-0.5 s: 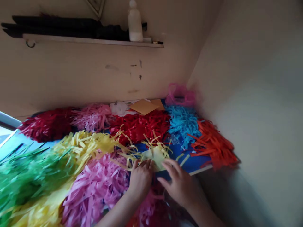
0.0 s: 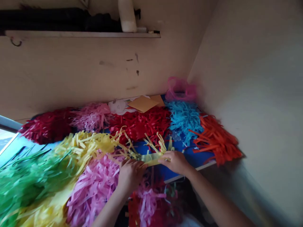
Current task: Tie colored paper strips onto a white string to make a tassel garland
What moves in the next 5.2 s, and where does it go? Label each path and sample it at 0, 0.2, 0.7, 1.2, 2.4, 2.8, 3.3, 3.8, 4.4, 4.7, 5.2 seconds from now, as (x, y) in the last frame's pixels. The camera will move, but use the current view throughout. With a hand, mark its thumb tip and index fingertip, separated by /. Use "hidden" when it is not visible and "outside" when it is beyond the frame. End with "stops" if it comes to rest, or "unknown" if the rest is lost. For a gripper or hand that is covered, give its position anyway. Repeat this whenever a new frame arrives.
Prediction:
yellow fringed paper tassel: (151, 160) (152, 159) (152, 159) (152, 158) (152, 159) (152, 158) (151, 159) (151, 158) (154, 153) (152, 158) (152, 158)
white string: hidden hidden hidden hidden hidden hidden hidden hidden (180, 167) (182, 157) hidden
left hand: (145, 163)/(144, 167) (143, 158)/(141, 163) (142, 159)/(140, 164) (146, 159)/(148, 160) (147, 166)/(152, 164) (144, 162)/(144, 165) (144, 158)/(140, 166) (145, 162)/(148, 164) (145, 160)/(145, 162) (146, 164)/(148, 164) (145, 160)/(145, 162)
right hand: (160, 159)/(161, 162) (160, 155)/(163, 159) (160, 155)/(162, 158) (159, 163)/(157, 163) (158, 160)/(158, 161) (160, 156)/(161, 157) (159, 153)/(161, 155) (160, 156)/(160, 159) (175, 146)/(168, 142) (158, 158)/(157, 160) (160, 157)/(161, 156)

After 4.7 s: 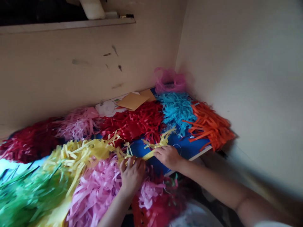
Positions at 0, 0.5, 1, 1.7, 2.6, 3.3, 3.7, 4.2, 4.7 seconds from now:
yellow fringed paper tassel: (149, 155) (149, 155) (149, 154) (150, 150) (152, 156) (151, 156) (152, 154) (170, 185) (163, 186)
left hand: (143, 163)/(146, 162) (142, 159)/(142, 161) (141, 159)/(145, 157) (142, 155)/(145, 156) (141, 163)/(146, 160) (143, 159)/(148, 156) (147, 156)/(151, 157) (147, 178)/(155, 174) (149, 177)/(154, 174)
right hand: (155, 154)/(154, 156) (157, 152)/(158, 152) (156, 149)/(156, 148) (156, 147)/(154, 146) (160, 151)/(160, 153) (159, 150)/(157, 152) (156, 152)/(157, 154) (160, 159)/(157, 165) (153, 171)/(154, 168)

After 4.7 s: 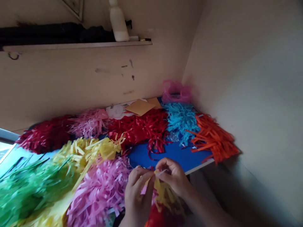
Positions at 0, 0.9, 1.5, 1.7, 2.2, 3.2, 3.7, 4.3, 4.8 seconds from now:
yellow fringed paper tassel: (163, 189) (152, 192) (155, 192) (158, 194) (159, 194) (159, 195) (152, 200) (150, 201) (163, 207)
white string: hidden (171, 163) (161, 167) (157, 168) (146, 172) hidden hidden (165, 165) (162, 167)
left hand: (151, 179)/(156, 177) (148, 175)/(151, 172) (147, 175)/(149, 175) (148, 176)/(150, 175) (150, 177)/(147, 179) (147, 181)/(150, 181) (145, 176)/(147, 176) (143, 174)/(144, 175) (149, 185)/(146, 187)
right hand: (156, 174)/(157, 172) (167, 151)/(166, 152) (152, 170)/(154, 170) (153, 171)/(155, 171) (151, 172)/(152, 172) (152, 176)/(152, 182) (156, 164)/(151, 158) (150, 173)/(147, 164) (147, 175)/(149, 183)

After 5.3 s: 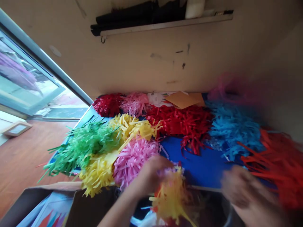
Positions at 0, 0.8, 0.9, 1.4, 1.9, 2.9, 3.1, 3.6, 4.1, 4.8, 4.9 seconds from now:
yellow fringed paper tassel: (170, 195) (176, 206) (176, 206) (176, 206) (176, 206) (176, 206) (176, 206) (176, 206) (176, 206) hidden hidden
green fringed paper tassel: hidden (180, 170) (185, 170) (186, 172) (177, 221) outside outside outside outside outside outside
multicolored tassel garland: (170, 211) (175, 223) (175, 224) outside outside outside outside outside outside outside outside
left hand: (170, 169)/(167, 165) (181, 175)/(186, 176) (189, 176)/(194, 180) (192, 180)/(196, 177) outside outside outside outside outside outside outside
right hand: (240, 184)/(240, 200) (191, 171)/(188, 169) (188, 171)/(187, 167) (192, 174)/(189, 178) outside outside outside/(186, 225) outside/(194, 226) outside unknown

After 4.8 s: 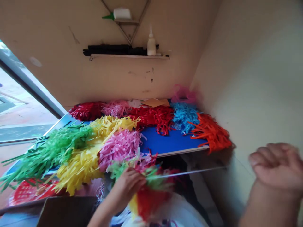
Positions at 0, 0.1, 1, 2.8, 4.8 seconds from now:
green fringed paper tassel: (154, 178) (108, 175) (138, 162) (136, 159) (168, 157)
multicolored tassel garland: (149, 192) (139, 186) (155, 184) (153, 188) (158, 187)
white string: (189, 172) (187, 168) (179, 169) (192, 179) hidden
left hand: (146, 179)/(149, 183) (142, 176)/(144, 182) (166, 173)/(165, 179) (162, 169)/(161, 176) unknown

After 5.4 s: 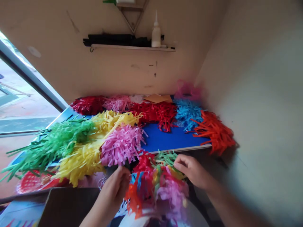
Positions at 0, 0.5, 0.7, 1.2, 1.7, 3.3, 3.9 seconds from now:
green fringed paper tassel: (167, 159) (165, 158) (176, 137) hidden hidden hidden hidden
multicolored tassel garland: (156, 186) (155, 178) (160, 158) (151, 161) (149, 165) hidden (157, 192)
left hand: (129, 176)/(130, 180) (139, 165)/(142, 165) (150, 155)/(152, 156) (160, 177)/(164, 175) (164, 196)/(168, 188) unknown
right hand: (174, 164)/(176, 171) (172, 157)/(172, 160) (172, 146)/(174, 152) (163, 167)/(163, 177) (167, 157)/(166, 161) (210, 153)/(207, 147) (158, 195)/(154, 160)

